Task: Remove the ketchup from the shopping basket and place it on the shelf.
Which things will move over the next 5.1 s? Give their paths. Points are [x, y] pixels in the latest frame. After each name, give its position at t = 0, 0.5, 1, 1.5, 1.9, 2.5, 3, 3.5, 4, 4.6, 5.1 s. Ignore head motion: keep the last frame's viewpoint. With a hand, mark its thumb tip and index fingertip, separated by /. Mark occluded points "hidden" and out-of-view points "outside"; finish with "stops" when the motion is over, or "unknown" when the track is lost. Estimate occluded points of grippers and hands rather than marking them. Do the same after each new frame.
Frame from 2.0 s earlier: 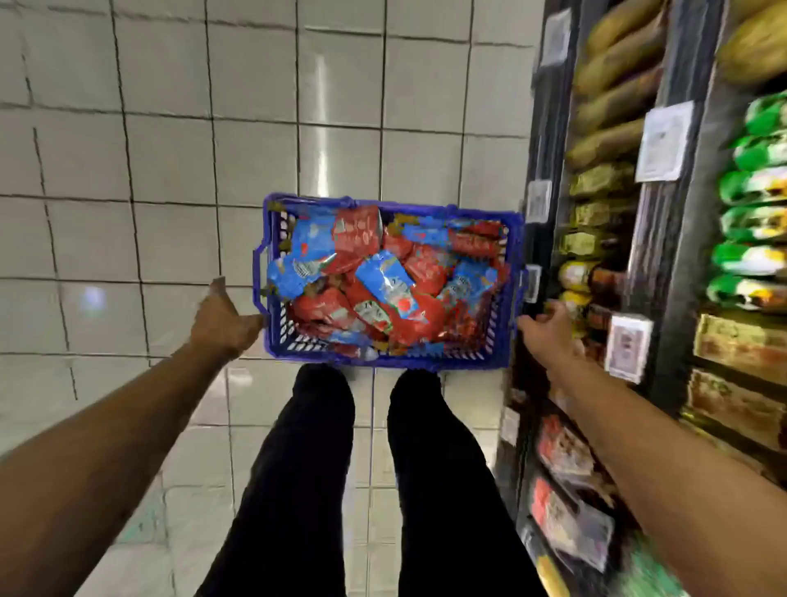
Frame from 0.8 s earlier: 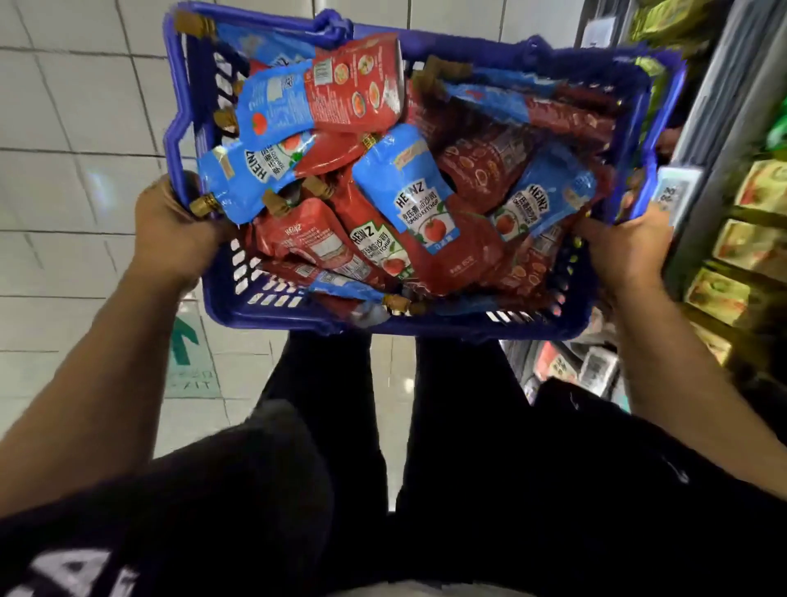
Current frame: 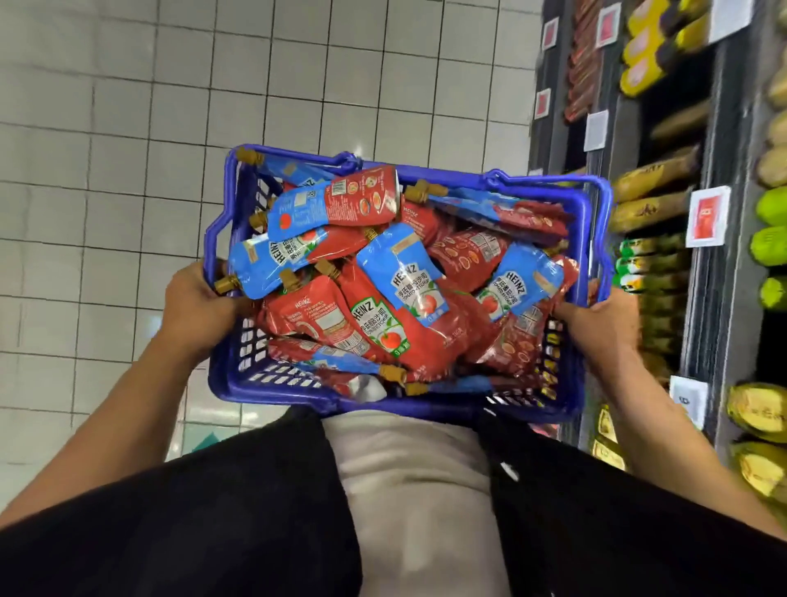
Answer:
blue plastic shopping basket: [406, 286] [424, 30] outside outside outside outside outside outside outside outside outside
blue and red Heinz ketchup pouch: [416, 293] [416, 293] [416, 293] [416, 293] [416, 293] [416, 293] [416, 293] [416, 293] [416, 293] [416, 293] outside
left hand: [258, 316]/[249, 286] [259, 72]/[245, 43] outside outside outside outside outside outside outside outside outside
right hand: [550, 305]/[566, 306] [579, 60]/[598, 57] outside outside outside outside outside outside outside outside outside

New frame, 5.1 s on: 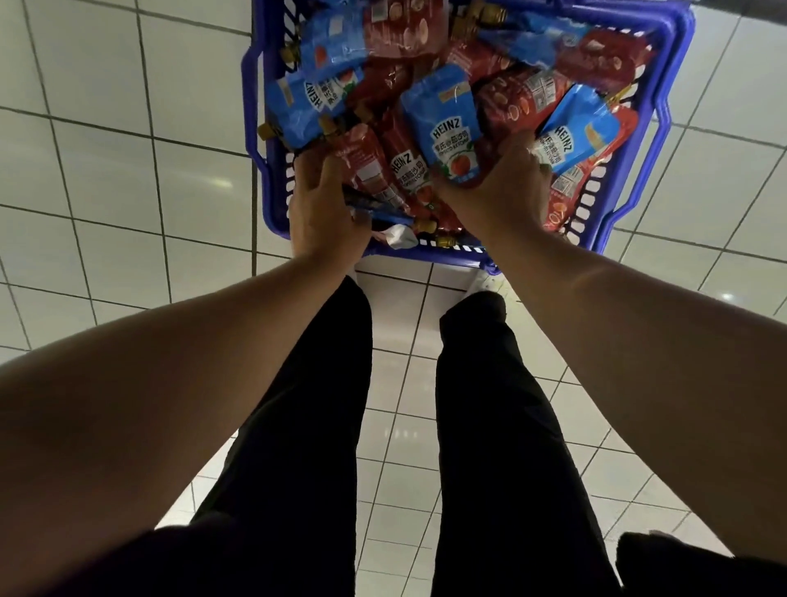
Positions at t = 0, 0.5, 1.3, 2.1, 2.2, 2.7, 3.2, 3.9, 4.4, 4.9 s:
left hand: [360, 215]/[350, 163] [366, 205]/[375, 197] unknown
right hand: [432, 177]/[504, 137] [436, 176]/[474, 147] unknown

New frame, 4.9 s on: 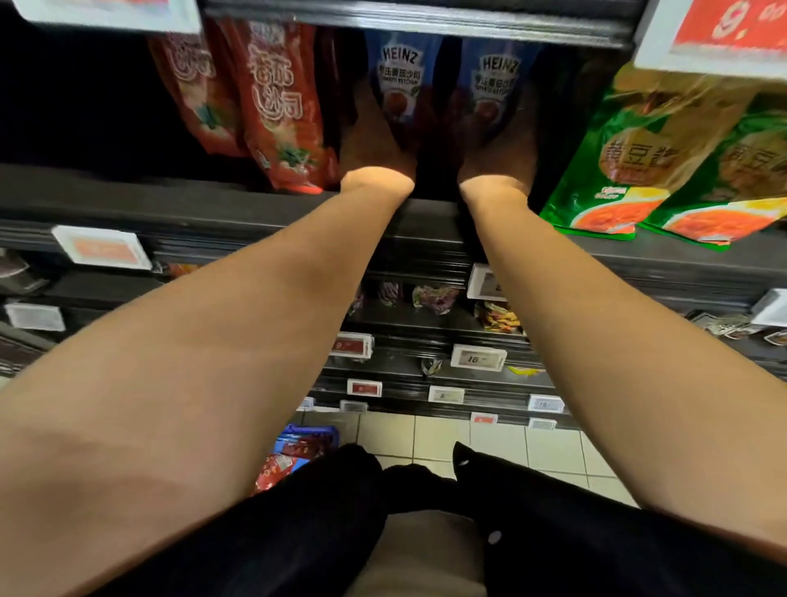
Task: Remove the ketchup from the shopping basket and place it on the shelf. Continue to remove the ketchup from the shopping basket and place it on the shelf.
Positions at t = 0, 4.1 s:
left hand: [410, 132]/[354, 76] [213, 462]/[217, 464]
right hand: [484, 103]/[528, 79] [269, 483]/[293, 487]

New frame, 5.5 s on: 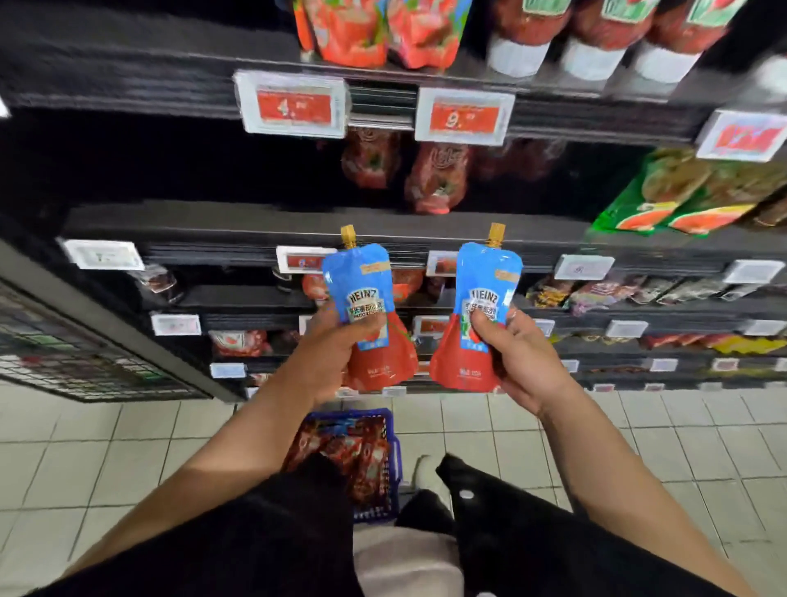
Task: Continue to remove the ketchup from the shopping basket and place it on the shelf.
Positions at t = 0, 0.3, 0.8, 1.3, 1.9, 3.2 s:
blue and red Heinz ketchup pouch: [370, 316] [449, 293] [509, 207] [506, 178] [499, 171] [490, 160]
blue and red Heinz ketchup pouch: [477, 316] [533, 288] [575, 231] [556, 183] [549, 176] [548, 163]
left hand: [383, 320]/[383, 305] [469, 294]/[454, 274] [526, 213]/[502, 207] [522, 170]/[473, 170] [507, 187]/[475, 159] [514, 170]/[457, 155]
right hand: [471, 318]/[461, 312] [528, 285]/[518, 281] [571, 229]/[567, 229] [572, 186]/[568, 186] [556, 202]/[555, 201] [534, 163]/[565, 162]

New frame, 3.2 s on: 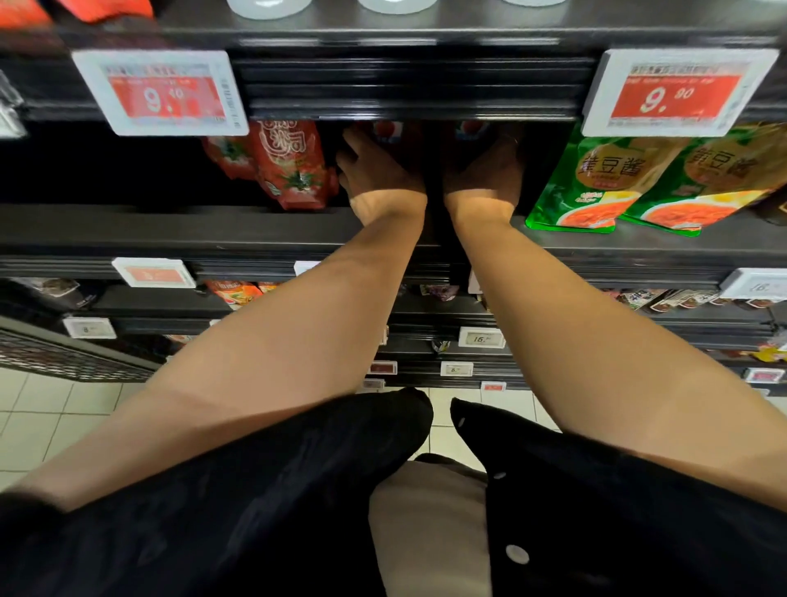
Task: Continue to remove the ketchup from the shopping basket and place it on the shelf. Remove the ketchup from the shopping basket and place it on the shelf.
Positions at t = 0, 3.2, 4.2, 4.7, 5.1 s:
blue and red Heinz ketchup pouch: hidden [212, 453] [165, 398] [308, 372] [348, 323]
blue and red Heinz ketchup pouch: hidden [284, 449] [274, 431] [466, 357] [489, 325]
left hand: [421, 148]/[347, 130] [216, 461]/[213, 451] [138, 386]/[145, 390] [262, 394]/[301, 346] [331, 365]/[352, 314]
right hand: [445, 137]/[497, 131] [291, 451]/[290, 454] [239, 440]/[254, 411] [452, 352]/[432, 341] [532, 277]/[461, 279]

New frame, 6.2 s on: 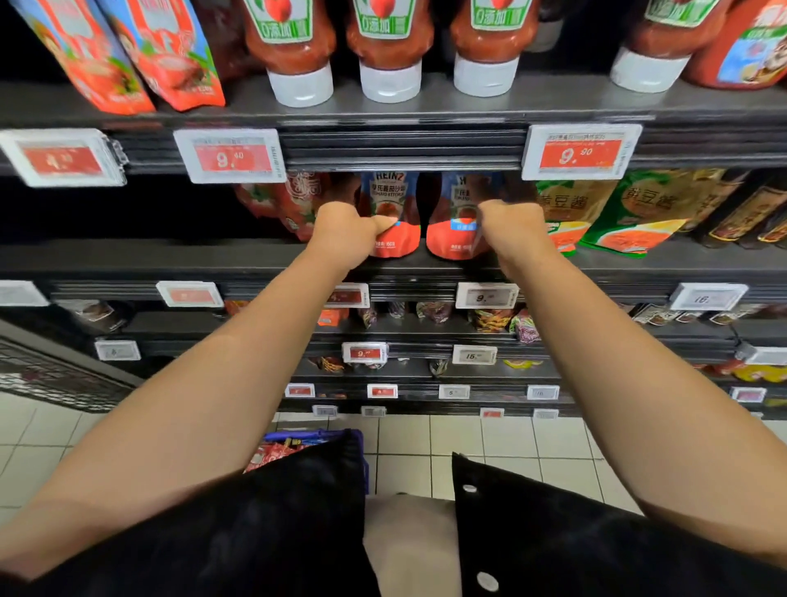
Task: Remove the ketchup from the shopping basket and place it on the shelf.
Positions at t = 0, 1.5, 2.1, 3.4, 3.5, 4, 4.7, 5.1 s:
blue and red Heinz ketchup pouch: [390, 212] [385, 201] [387, 189] [381, 182] [381, 182] hidden hidden hidden
blue and red Heinz ketchup pouch: [460, 215] [458, 199] [455, 190] [443, 181] [443, 181] hidden hidden hidden
left hand: [391, 215]/[370, 236] [405, 230]/[370, 226] [405, 197]/[346, 175] [238, 365]/[238, 362] [223, 395]/[223, 393] [138, 508]/[144, 509] [176, 547]/[178, 548] [233, 462]/[229, 467]
right hand: [479, 203]/[475, 212] [431, 222]/[503, 201] [445, 188]/[483, 182] [390, 323]/[387, 314] [361, 365]/[360, 350] [283, 484]/[293, 478] [292, 490]/[291, 494] [331, 445]/[321, 443]

